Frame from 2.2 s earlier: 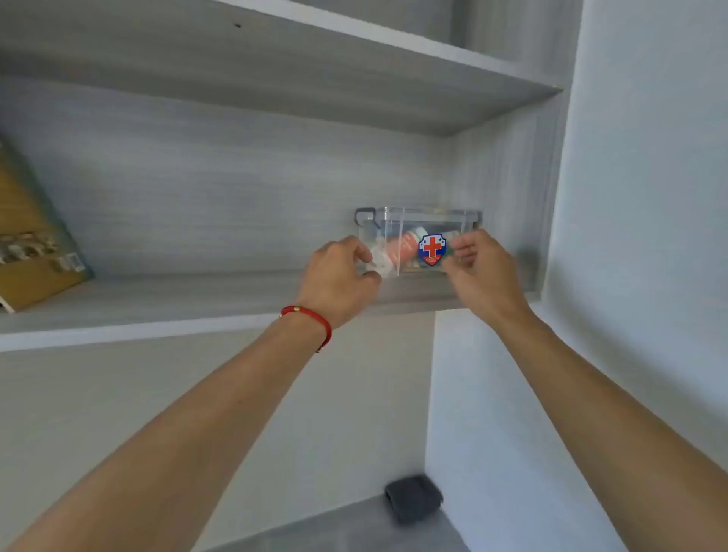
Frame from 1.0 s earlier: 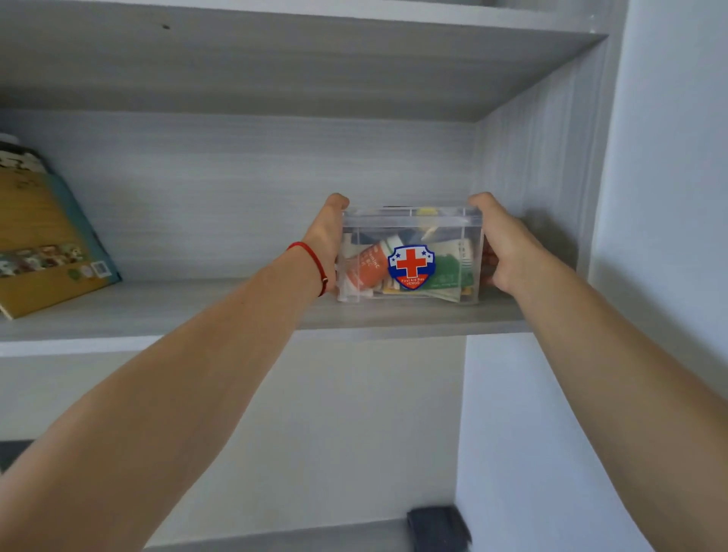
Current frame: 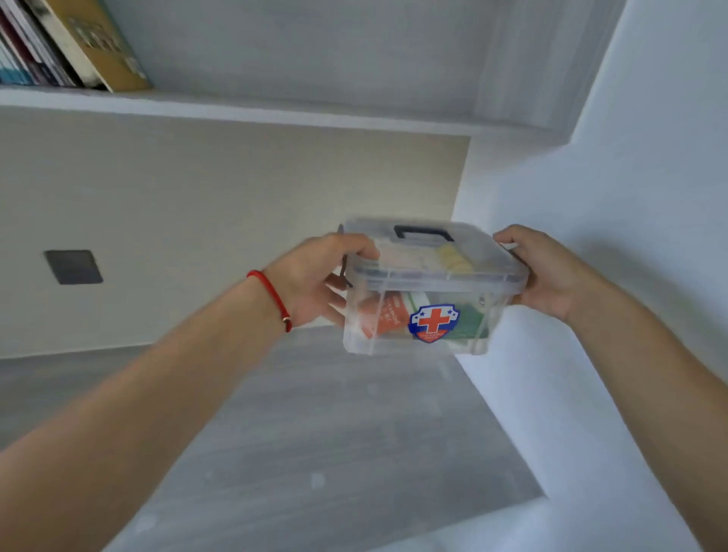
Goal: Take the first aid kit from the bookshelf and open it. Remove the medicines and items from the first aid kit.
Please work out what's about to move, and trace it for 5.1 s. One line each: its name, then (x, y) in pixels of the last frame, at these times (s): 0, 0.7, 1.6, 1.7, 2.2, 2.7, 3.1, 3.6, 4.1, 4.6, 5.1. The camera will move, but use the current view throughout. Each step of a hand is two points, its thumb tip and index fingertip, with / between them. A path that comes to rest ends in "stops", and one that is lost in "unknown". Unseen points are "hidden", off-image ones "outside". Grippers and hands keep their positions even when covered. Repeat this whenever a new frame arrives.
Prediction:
clear plastic first aid box: (427, 305) (375, 400) (350, 417) stops
clear lid with dark handle: (430, 250) (375, 380) (348, 401) (348, 401) (348, 401) (348, 401) (351, 384) (337, 321) (309, 343) (317, 333) (317, 333)
gray compartment tray with medicines: hidden (374, 389) (349, 407) stops
left hand: (376, 260)/(370, 264) (325, 380)/(335, 391) (293, 404)/(295, 421) (290, 405)/(293, 422) (284, 409)/(291, 420) (274, 438)/(280, 434) (307, 399)/(317, 393) (287, 342)/(278, 334) (272, 369)/(268, 365) (267, 361)/(270, 360) (314, 394)/(314, 376)
right hand: (495, 243)/(481, 249) (418, 369)/(411, 381) (405, 391)/(402, 397) (402, 392)/(400, 398) (404, 391)/(403, 394) (410, 400)/(403, 400) (386, 377)/(385, 388) (374, 314)/(377, 321) (367, 356)/(360, 352) (366, 387)/(363, 366) (354, 399)/(355, 382)

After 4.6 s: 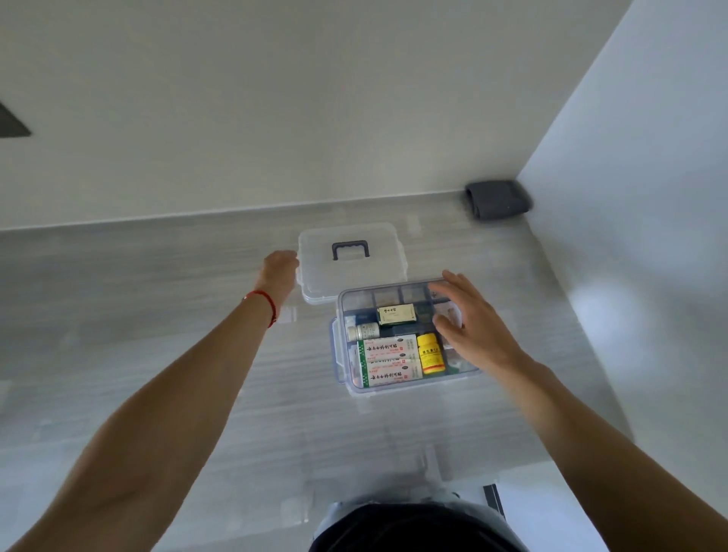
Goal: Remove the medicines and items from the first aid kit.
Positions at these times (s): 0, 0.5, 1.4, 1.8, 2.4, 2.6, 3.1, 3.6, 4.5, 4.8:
gray compartment tray with medicines: (407, 336) (407, 336) (410, 312) (378, 272) (345, 230) (350, 239) (351, 255) stops
blue and green medicine box: hidden hidden hidden (380, 335) (380, 335) (380, 335) (380, 335) (380, 335) (489, 248) (460, 263)
left hand: (295, 263)/(299, 258) (362, 328)/(361, 299) (335, 306)/(349, 297) (305, 276)/(323, 274) (286, 234)/(299, 234) (303, 242)/(307, 249) (305, 253)/(311, 259) (364, 312)/(378, 297) (416, 312)/(407, 272) (377, 323)/(368, 288)
right hand: (434, 316)/(430, 283) (417, 334)/(418, 306) (418, 318)/(414, 281) (433, 237)/(437, 213) (404, 227)/(398, 234) (400, 233)/(395, 234) (391, 250)/(393, 254) (427, 275)/(421, 271) (513, 251)/(509, 241) (477, 270)/(469, 261)

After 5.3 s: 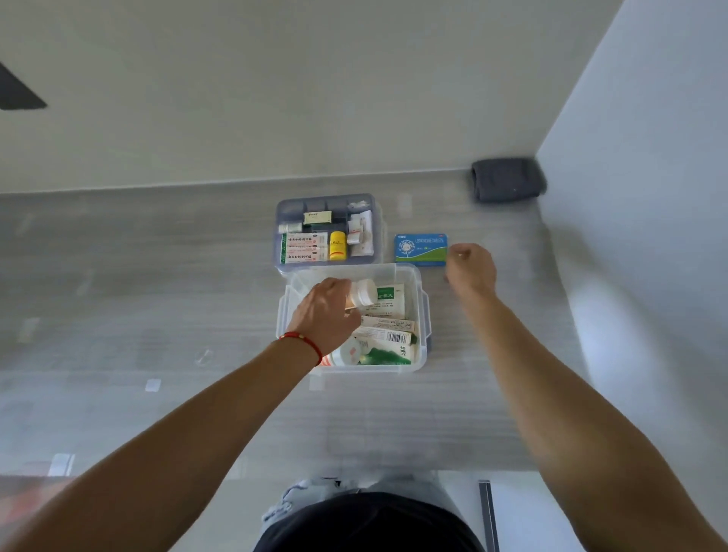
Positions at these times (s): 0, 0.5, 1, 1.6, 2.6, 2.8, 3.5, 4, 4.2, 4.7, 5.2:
tan-label bottle with white cap: (355, 295) (363, 296) (469, 234) (468, 240) stops
orange-label bottle with white cap: (340, 353) (340, 353) (340, 353) (337, 348) (335, 342) (332, 340) (478, 270) (466, 271) stops
left hand: (354, 311)/(350, 291) (356, 309)/(349, 287) (369, 297)/(377, 263) (328, 344)/(337, 326) (330, 337)/(332, 322) (311, 328)/(326, 316) (319, 328)/(331, 307) (364, 351)/(368, 313) (365, 350)/(373, 315) (369, 352)/(371, 340) (362, 346)/(378, 331)
right hand: (457, 256)/(449, 255) (410, 313)/(403, 294) (447, 242)/(467, 222) (459, 250)/(482, 225) (325, 355)/(329, 341) (313, 356)/(327, 336) (479, 268)/(491, 248) (470, 277)/(487, 249) (466, 296)/(475, 265) (435, 328)/(434, 304) (431, 335)/(427, 316)

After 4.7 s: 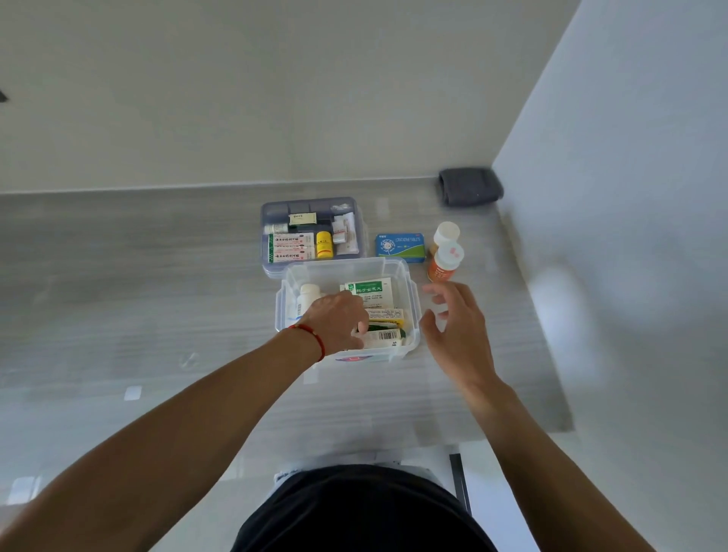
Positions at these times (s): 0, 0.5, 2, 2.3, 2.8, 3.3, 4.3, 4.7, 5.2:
white and green medicine box: (380, 338) (375, 334) (438, 318) (436, 325) (436, 325) (436, 325) hidden hidden hidden
yellow medicine box: (384, 318) (384, 318) (384, 318) (377, 316) (400, 275) (463, 330) (444, 331) stops
bunch of white and green sachets: (367, 293) (367, 293) (367, 293) (367, 293) (367, 293) (367, 293) (367, 293) (357, 301) (370, 278)
left hand: (364, 340)/(365, 329) (359, 333)/(372, 320) (358, 329)/(365, 312) (353, 311)/(355, 298) (375, 270)/(373, 262) (342, 302)/(351, 299) (307, 309)/(327, 300) (293, 312)/(311, 303) (361, 266)/(370, 277)
right hand: (427, 310)/(426, 289) (423, 317)/(420, 299) (456, 321)/(455, 312) (457, 311)/(448, 300) (423, 283)/(422, 272) (478, 324)/(470, 315) (375, 307)/(366, 286) (369, 312)/(364, 291) (380, 286)/(359, 271)

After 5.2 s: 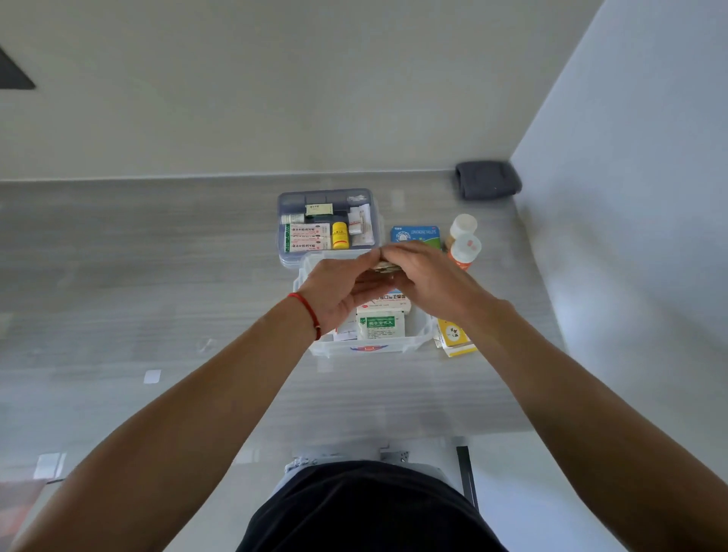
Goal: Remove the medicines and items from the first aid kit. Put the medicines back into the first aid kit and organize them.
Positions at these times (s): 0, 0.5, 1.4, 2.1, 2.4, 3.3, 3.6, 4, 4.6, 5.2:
bunch of white and green sachets: (387, 267) (445, 278) (456, 313) stops
white plastic bottle: (329, 292) (329, 292) (329, 292) (363, 296) (380, 297) (501, 303) stops
small white and red medicine box: hidden hidden (359, 305) (359, 305) (359, 305) (359, 305) (359, 305) (362, 305) (368, 304) (256, 312)
left hand: (379, 255)/(387, 266) (431, 289)/(427, 273) (325, 308)/(335, 300) (328, 318)/(333, 291) (389, 324)/(377, 256) (326, 311)/(333, 290) (343, 317)/(336, 303) (329, 316)/(332, 292) (341, 282)/(338, 273) (233, 314)/(241, 304)
right hand: (397, 275)/(377, 260) (467, 275)/(460, 262) (472, 288)/(468, 278) (436, 301)/(424, 293) (423, 287)/(418, 277) (491, 311)/(502, 287) (496, 283)/(501, 255) (478, 294)/(475, 266) (422, 286)/(416, 271) (313, 290)/(307, 286)

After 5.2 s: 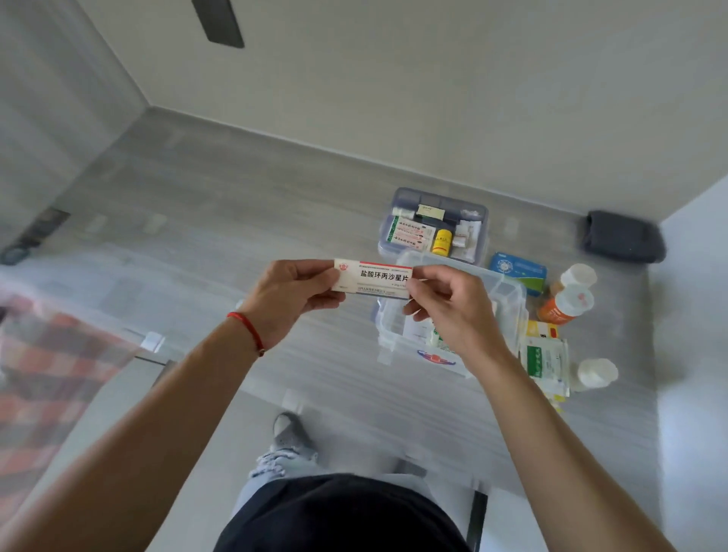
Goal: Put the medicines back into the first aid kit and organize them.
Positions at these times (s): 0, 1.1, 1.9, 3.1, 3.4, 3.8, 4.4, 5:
orange-label bottle with white cap: (565, 305) (565, 305) (565, 305) (565, 305) (565, 305) (565, 305) (565, 305) (580, 301)
white plastic bottle: (593, 374) (593, 374) (593, 374) (593, 374) (593, 374) (591, 368) (603, 353) (602, 368)
small white and red medicine box: (372, 279) outside outside hidden hidden hidden hidden hidden
left hand: (334, 277)/(342, 271) (34, 256)/(57, 243) (10, 264)/(29, 248) (443, 331)/(461, 318) (456, 335)/(470, 323) (403, 296)/(428, 295) (514, 305)/(529, 297) (583, 308)/(589, 281)
right hand: (410, 283)/(406, 276) (79, 266)/(80, 268) (76, 271)/(71, 265) (503, 335)/(495, 323) (588, 385)/(614, 373) (587, 370)/(602, 359) (603, 359)/(619, 337) (612, 360)/(625, 337)

